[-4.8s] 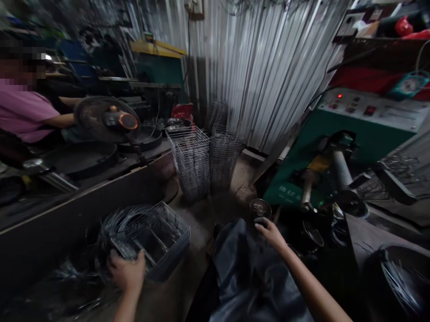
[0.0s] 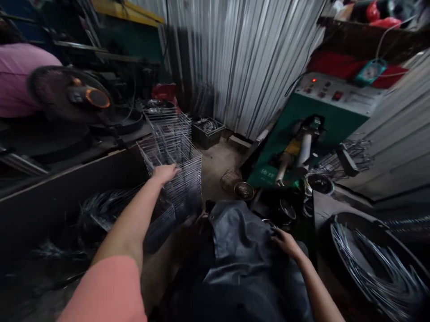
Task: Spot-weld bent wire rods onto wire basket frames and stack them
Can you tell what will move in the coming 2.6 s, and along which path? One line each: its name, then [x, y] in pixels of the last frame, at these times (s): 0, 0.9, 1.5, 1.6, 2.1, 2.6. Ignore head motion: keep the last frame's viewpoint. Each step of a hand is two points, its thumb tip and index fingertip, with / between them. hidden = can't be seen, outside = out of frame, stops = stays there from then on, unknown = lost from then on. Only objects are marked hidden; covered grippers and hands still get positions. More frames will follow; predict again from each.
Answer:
wire basket frame: [168, 157] [176, 122] [180, 125] [213, 127] [281, 210] [252, 198]
left hand: [180, 169]/[175, 170] [158, 119]/[149, 121] [162, 114]/[158, 113] [192, 125]/[190, 124] [269, 181]/[264, 176] [253, 199]/[247, 194]
right hand: [274, 239]/[271, 230] [284, 235]/[280, 232] [248, 207]/[247, 197] [259, 202]/[267, 183] [308, 222]/[299, 221] [283, 236]/[285, 232]

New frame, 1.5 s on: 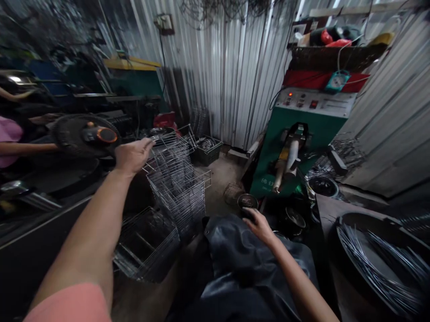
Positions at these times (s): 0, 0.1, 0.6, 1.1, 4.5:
wire basket frame: [171, 150] [197, 149] [274, 217] [248, 209] [258, 202]
left hand: [154, 144]/[151, 143] [176, 151]/[177, 149] [257, 190]/[253, 185] [247, 209]/[242, 205] [260, 198]/[256, 193]
right hand: [244, 219]/[242, 209] [249, 212]/[255, 192] [301, 226]/[293, 227] [287, 246]/[288, 241] outside

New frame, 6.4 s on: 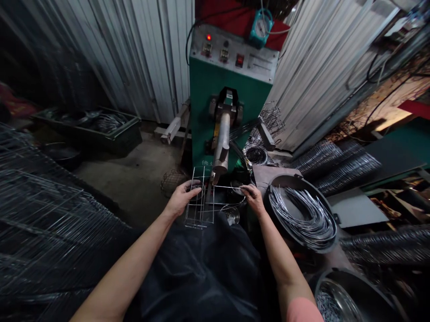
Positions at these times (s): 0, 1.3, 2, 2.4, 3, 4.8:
wire basket frame: [200, 199] [200, 205] [202, 193] [202, 192] [202, 192] [161, 226]
bent wire rods: [230, 192] [236, 195] [227, 187] [226, 187] [223, 187] [219, 200]
left hand: [202, 189]/[200, 183] [203, 190]/[201, 183] [201, 187]/[198, 182] [200, 186]/[197, 181] [201, 186]/[198, 180] [125, 210]/[138, 199]
right hand: [242, 189]/[239, 189] [259, 204]/[257, 199] [234, 185]/[235, 187] [232, 190]/[235, 192] [226, 187]/[228, 189] [273, 218]/[282, 201]

